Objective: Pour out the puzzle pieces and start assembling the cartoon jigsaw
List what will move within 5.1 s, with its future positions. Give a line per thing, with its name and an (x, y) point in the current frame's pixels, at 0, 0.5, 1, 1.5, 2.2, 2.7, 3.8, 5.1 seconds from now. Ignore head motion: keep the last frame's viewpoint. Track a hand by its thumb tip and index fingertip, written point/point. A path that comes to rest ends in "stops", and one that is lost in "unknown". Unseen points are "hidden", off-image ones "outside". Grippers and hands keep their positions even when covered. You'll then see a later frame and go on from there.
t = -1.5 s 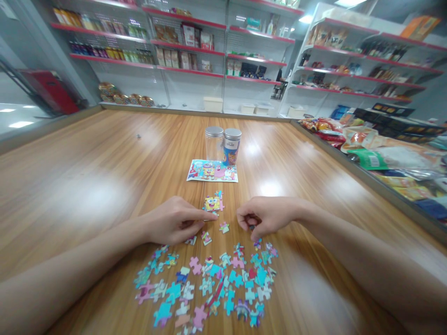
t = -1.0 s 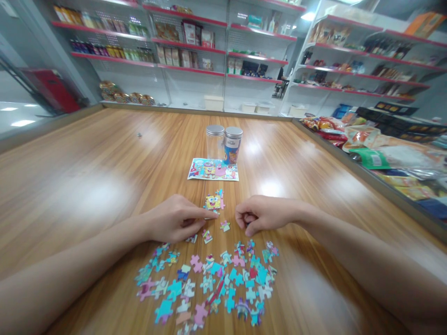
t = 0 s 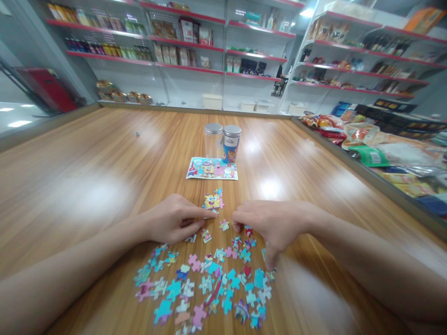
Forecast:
left hand: (201, 224)/(218, 217) (201, 224)/(217, 218) (202, 225)/(214, 222) (199, 212)/(208, 211) (202, 217)/(215, 214) (202, 215)/(216, 213) (203, 218)/(222, 208) (203, 218)/(222, 211)
right hand: (267, 269)/(240, 235) (258, 252)/(253, 242) (263, 271)/(263, 258) (265, 261)/(266, 257) (232, 207)/(240, 205) (234, 211)/(225, 205) (229, 214)/(228, 205) (237, 213)/(223, 206)

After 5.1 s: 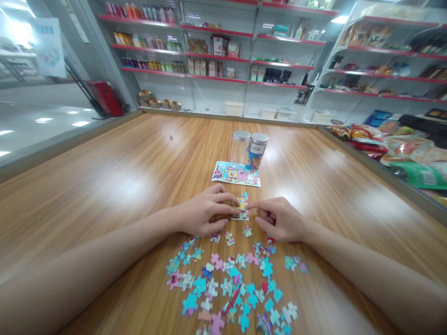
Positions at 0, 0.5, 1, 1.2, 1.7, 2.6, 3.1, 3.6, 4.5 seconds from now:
left hand: (226, 221)/(245, 216) (227, 223)/(245, 220) (226, 223)/(245, 219) (227, 221)/(243, 219) (223, 218)/(228, 221) (218, 209)/(222, 211) (215, 209)/(219, 211) (220, 218)/(228, 220) (226, 209)/(228, 210)
right hand: (259, 220)/(246, 211) (257, 222)/(246, 217) (255, 219)/(246, 216) (255, 217)/(246, 215) (264, 215)/(255, 210) (256, 202)/(249, 204) (259, 204)/(252, 206) (258, 212)/(251, 213) (260, 243)/(245, 241)

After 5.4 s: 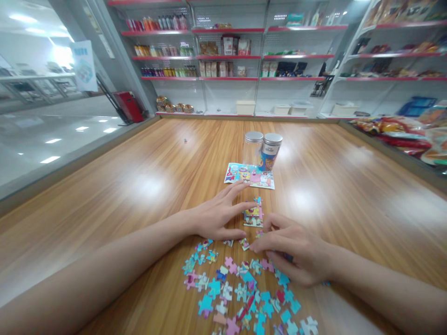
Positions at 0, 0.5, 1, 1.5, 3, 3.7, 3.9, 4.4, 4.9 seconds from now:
right hand: (272, 253)/(256, 254) (271, 253)/(255, 253) (270, 251)/(256, 253) (270, 250)/(255, 254) (269, 252)/(255, 258) (273, 243)/(263, 250) (271, 247)/(262, 254) stops

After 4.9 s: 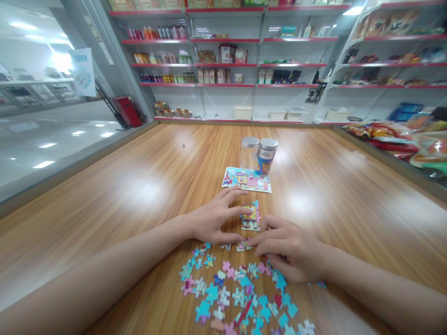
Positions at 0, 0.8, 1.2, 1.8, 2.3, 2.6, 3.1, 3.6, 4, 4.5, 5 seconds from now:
left hand: (241, 244)/(254, 214) (241, 243)/(253, 217) (241, 244)/(253, 218) (240, 244)/(253, 213) (240, 246)/(253, 214) (240, 245)/(252, 213) (240, 244)/(254, 214) (240, 245)/(254, 215) (239, 247)/(254, 213) (240, 245)/(255, 213) (239, 246)/(245, 239)
right hand: (269, 254)/(259, 260) (269, 255)/(258, 264) (269, 255)/(257, 265) (273, 252)/(265, 262) (274, 252)/(266, 263) (274, 252)/(265, 262) (273, 252)/(266, 262) (273, 251)/(270, 261) stops

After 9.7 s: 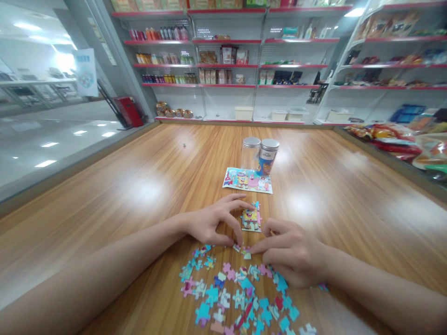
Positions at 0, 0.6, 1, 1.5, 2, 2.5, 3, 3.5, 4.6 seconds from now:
left hand: (233, 247)/(240, 246) (232, 253)/(231, 244) (234, 249)/(232, 240) (239, 227)/(246, 224) (236, 249)/(243, 242) (233, 253)/(240, 245) (234, 253)/(238, 244) (235, 254)/(238, 245) (240, 243)/(237, 235)
right hand: (271, 260)/(269, 271) (276, 252)/(272, 265) (274, 244)/(269, 253) (271, 235)/(267, 244) stops

